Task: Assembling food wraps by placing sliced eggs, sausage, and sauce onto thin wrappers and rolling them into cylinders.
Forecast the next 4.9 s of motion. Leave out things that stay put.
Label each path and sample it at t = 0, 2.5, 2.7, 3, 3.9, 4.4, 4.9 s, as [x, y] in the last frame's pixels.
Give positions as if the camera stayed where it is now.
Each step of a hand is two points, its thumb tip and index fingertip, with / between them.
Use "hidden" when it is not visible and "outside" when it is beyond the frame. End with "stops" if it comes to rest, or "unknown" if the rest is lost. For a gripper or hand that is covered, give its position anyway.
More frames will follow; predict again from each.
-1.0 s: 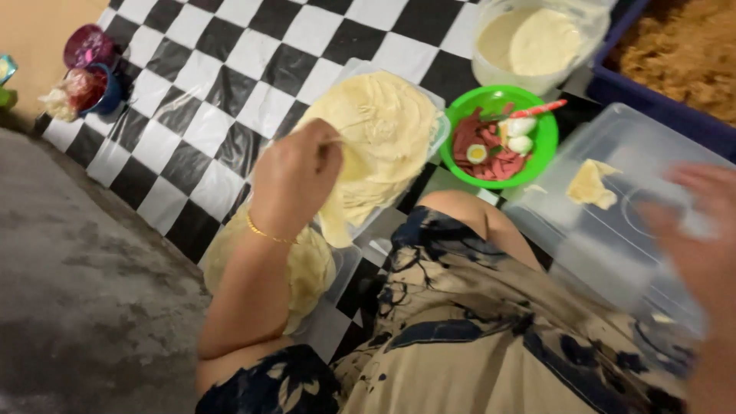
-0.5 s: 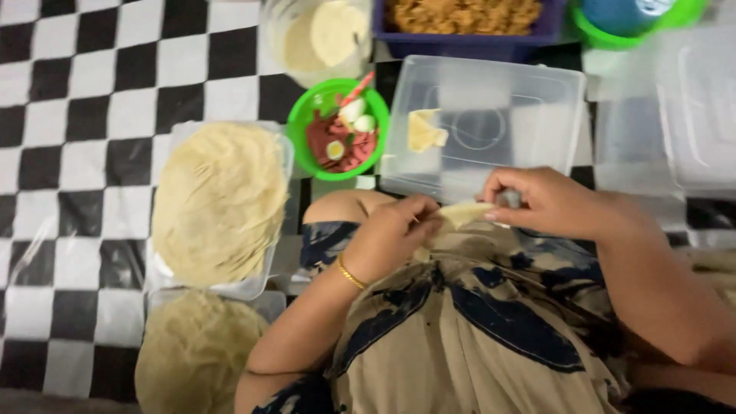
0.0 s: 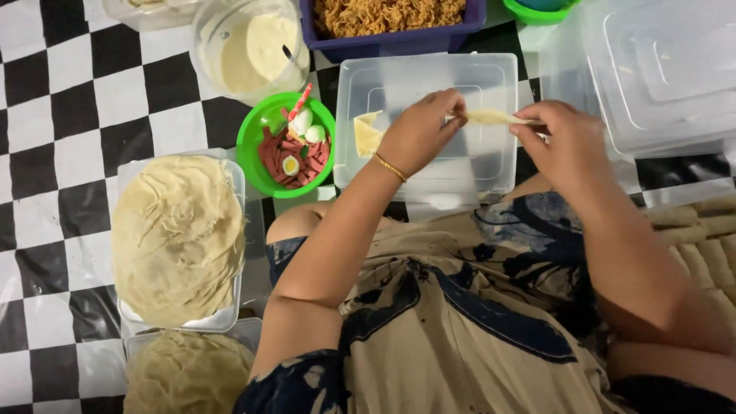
thin round wrapper: [489, 118] [504, 143] stops
thin round wrapper: hidden [199, 209] [200, 210] [176, 196] [211, 178] [179, 185] [126, 228]
left hand: [460, 125]/[458, 116] [111, 217]/[115, 211] [139, 212]/[141, 217] [131, 195]/[127, 193] [176, 169]/[178, 178] [157, 188]/[155, 182] [69, 284]/[59, 272]

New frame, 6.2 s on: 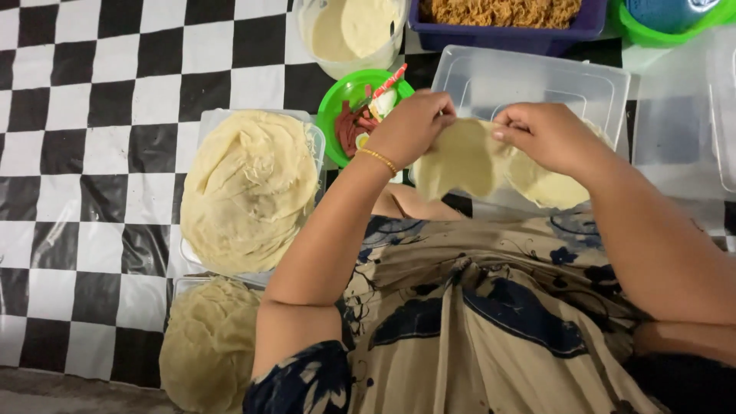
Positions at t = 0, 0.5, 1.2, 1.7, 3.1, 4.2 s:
thin round wrapper: [460, 159] [466, 134] [472, 159] stops
thin round wrapper: hidden hidden hidden [252, 166] [324, 241] [481, 104]
left hand: [452, 120]/[447, 122] [466, 172]/[464, 171] [259, 140]/[245, 139] [219, 147]/[216, 152] [289, 220]/[283, 214] [468, 156]/[464, 150]
right hand: [501, 136]/[498, 136] [498, 158]/[496, 156] [523, 165]/[522, 160] [524, 169]/[524, 162] [344, 212]/[351, 204] [510, 146]/[509, 140]

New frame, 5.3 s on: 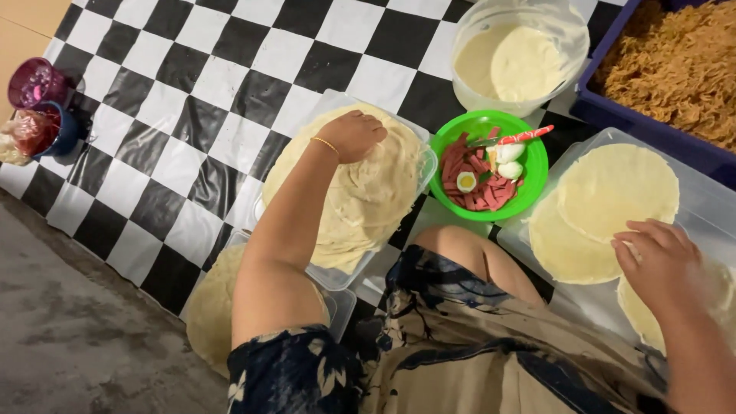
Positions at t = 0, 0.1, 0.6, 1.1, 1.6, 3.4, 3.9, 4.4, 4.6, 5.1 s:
thin round wrapper: hidden hidden [369, 161] [352, 157] [343, 186] [723, 241] stops
left hand: [369, 145]/[376, 138] [367, 141]/[374, 136] [378, 137]/[381, 130] [341, 138]/[341, 130] [316, 196]/[315, 180] [445, 162]/[449, 150] [373, 114]/[352, 113] [368, 143]/[371, 138] [368, 181]/[371, 174] [370, 206]/[359, 174]
right hand: [625, 243]/[626, 239] [602, 229]/[603, 223] [391, 157]/[398, 147] [365, 155]/[363, 151] [376, 193]/[362, 186] [706, 360]/outside unknown

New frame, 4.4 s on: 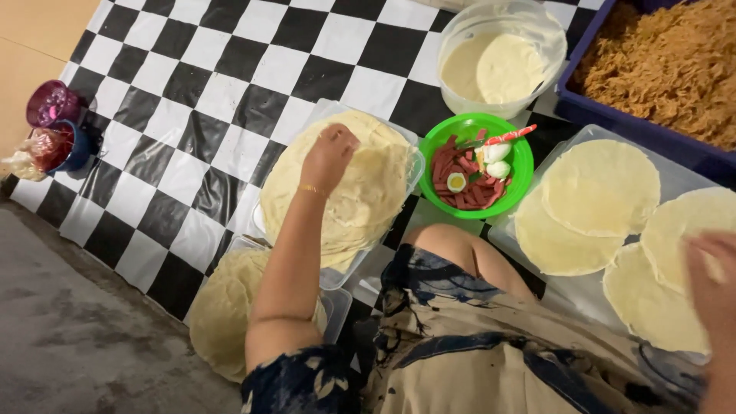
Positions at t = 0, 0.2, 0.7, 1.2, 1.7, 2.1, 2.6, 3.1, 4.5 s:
thin round wrapper: hidden [350, 177] [354, 187] [343, 199] [460, 242] [644, 291] [643, 262] [640, 277] [640, 277]
left hand: [353, 147]/[355, 143] [352, 184]/[354, 178] [356, 209]/[343, 177] [323, 230]/[334, 213] [431, 231]/[437, 229] [616, 258]/[607, 258] [593, 255]/[590, 247] [545, 221]/[559, 209] [378, 188]/[377, 187]
right hand: [656, 239]/[663, 230] [466, 204]/[476, 175] [375, 192]/[370, 179] [369, 221]/[355, 207] [502, 239]/[494, 231] [709, 298]/[701, 305] [626, 309]/[631, 297] [578, 333]/[584, 307] [404, 193]/[395, 179]

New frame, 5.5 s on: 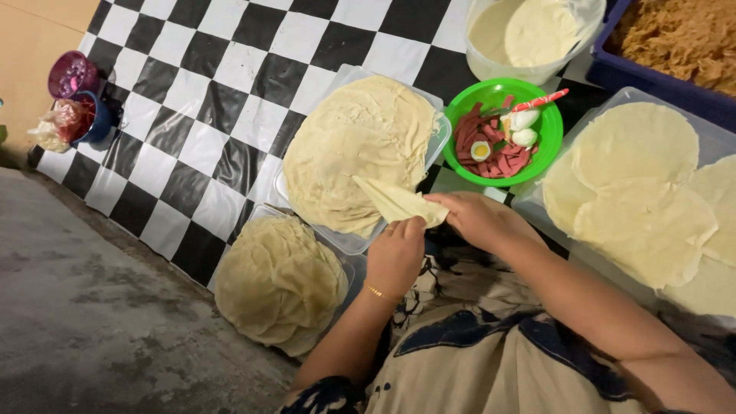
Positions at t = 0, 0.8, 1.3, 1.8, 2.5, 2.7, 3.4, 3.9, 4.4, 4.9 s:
thin round wrapper: [403, 202] outside outside outside outside stops
left hand: [419, 228]/[421, 224] [650, 197]/[643, 194] [656, 201]/[654, 197] [628, 214]/[628, 204] [687, 216]/[691, 199] outside outside outside outside [641, 223]/[645, 215]
right hand: [447, 214]/[424, 196] outside [714, 238]/[714, 235] outside outside outside [732, 281]/[732, 255] outside outside outside

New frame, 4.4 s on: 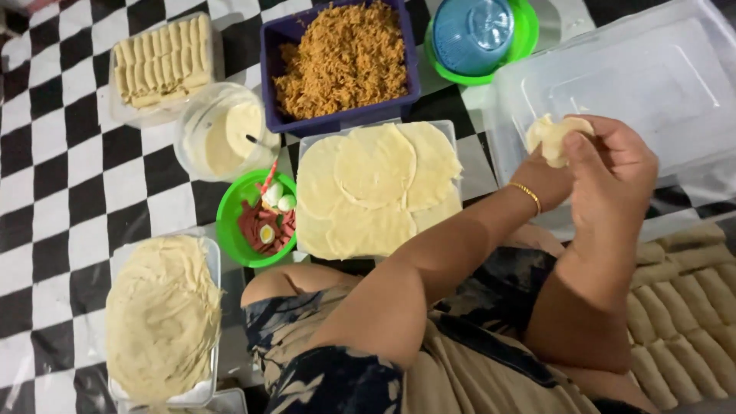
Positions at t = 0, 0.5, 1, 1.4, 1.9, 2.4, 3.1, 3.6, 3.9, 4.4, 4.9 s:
thin round wrapper: [375, 166] [375, 166] [370, 150] [384, 158] stops
torn wrapper scrap: [538, 133] [541, 148] stops
small wrapper piece: [566, 138] [456, 139] [361, 208] [377, 204] [378, 202] hidden hidden hidden hidden hidden hidden
red-handled knife: [266, 184] [266, 184] [266, 184] [266, 184] [266, 184] [266, 184] [253, 185] [318, 157] [420, 213] [355, 240] [357, 235]
boiled egg half: [267, 233] [267, 233] [267, 233] [267, 233] [267, 233] [267, 233] [276, 225] [283, 219] [278, 204] [347, 224] [347, 228]
left hand: [552, 176]/[559, 160] [367, 198]/[366, 190] [365, 169]/[363, 169] [361, 215]/[366, 201] [385, 247]/[372, 206] [383, 245]/[370, 202] [262, 211]/[256, 206] [252, 196]/[270, 191] [278, 202]/[283, 198] [351, 230]/[344, 210] [351, 231]/[348, 211]
right hand: [574, 141]/[577, 124] [465, 143]/[464, 132] [371, 204]/[370, 196] [387, 203]/[389, 197] [391, 200]/[383, 189] [399, 180]/[395, 162] [260, 183]/[256, 183] [331, 174]/[321, 157] [413, 223]/[408, 208] [362, 242]/[355, 218] [363, 242]/[352, 220]

